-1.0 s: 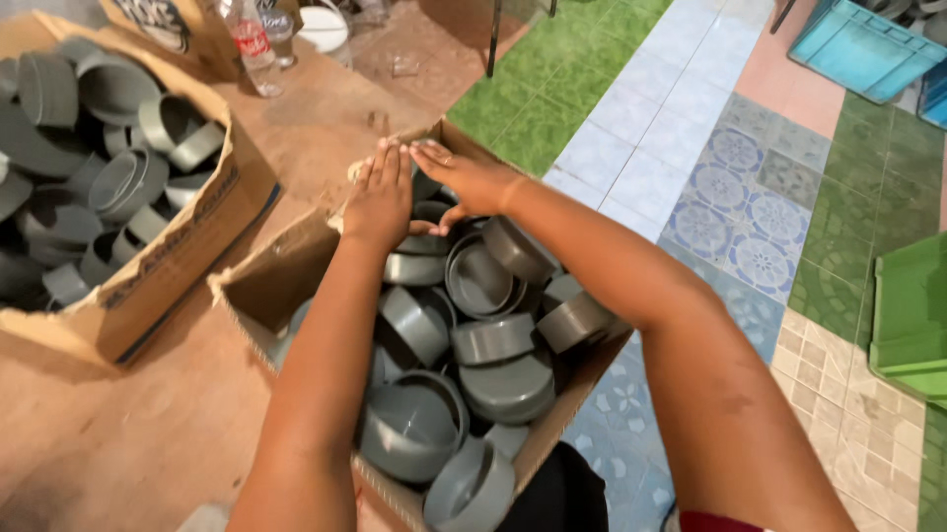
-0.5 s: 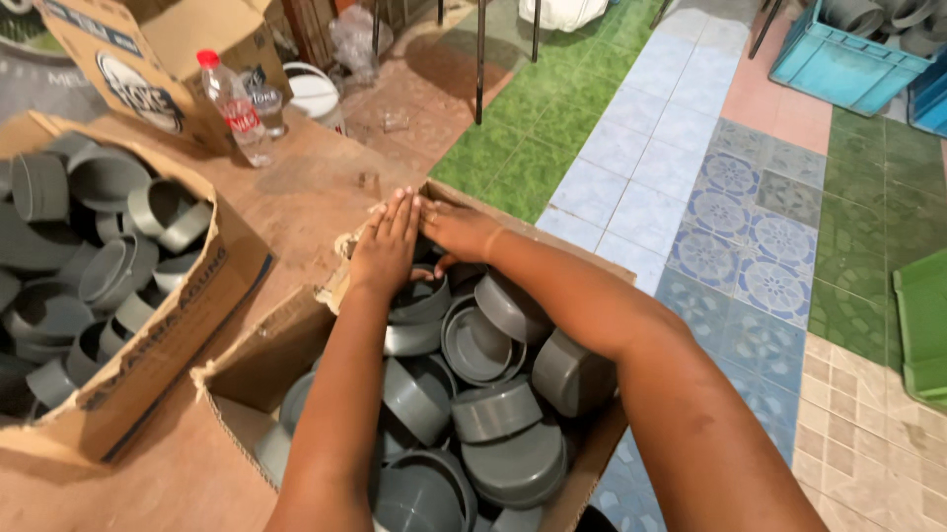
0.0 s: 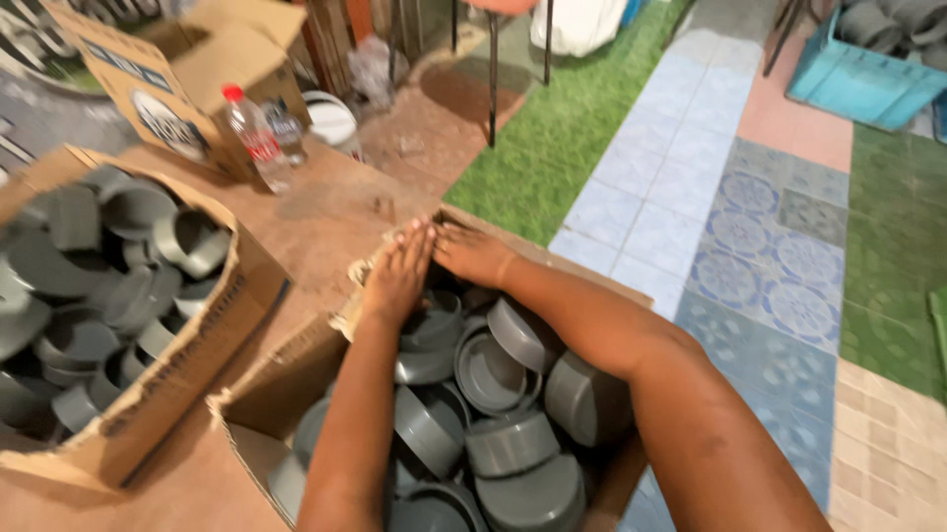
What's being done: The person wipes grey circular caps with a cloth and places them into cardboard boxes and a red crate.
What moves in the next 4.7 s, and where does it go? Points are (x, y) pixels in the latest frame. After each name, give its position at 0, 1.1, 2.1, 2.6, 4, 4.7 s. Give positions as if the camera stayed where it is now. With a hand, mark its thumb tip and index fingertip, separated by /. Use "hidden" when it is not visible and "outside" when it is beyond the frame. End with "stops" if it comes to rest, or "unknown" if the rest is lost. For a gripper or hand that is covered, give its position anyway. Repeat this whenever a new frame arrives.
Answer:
grey circular cap: (432, 315) (426, 306) (423, 295) (419, 312) (427, 329) (400, 396)
left hand: (428, 264)/(435, 231) (416, 296)/(434, 237) (426, 307)/(418, 230) (432, 347)/(385, 267) (449, 372)/(401, 293) (423, 448)/(378, 347)
right hand: (443, 266)/(429, 240) (428, 250)/(425, 238) (433, 262)/(412, 237) (420, 329)/(390, 275) (451, 380)/(410, 290) (427, 445)/(381, 341)

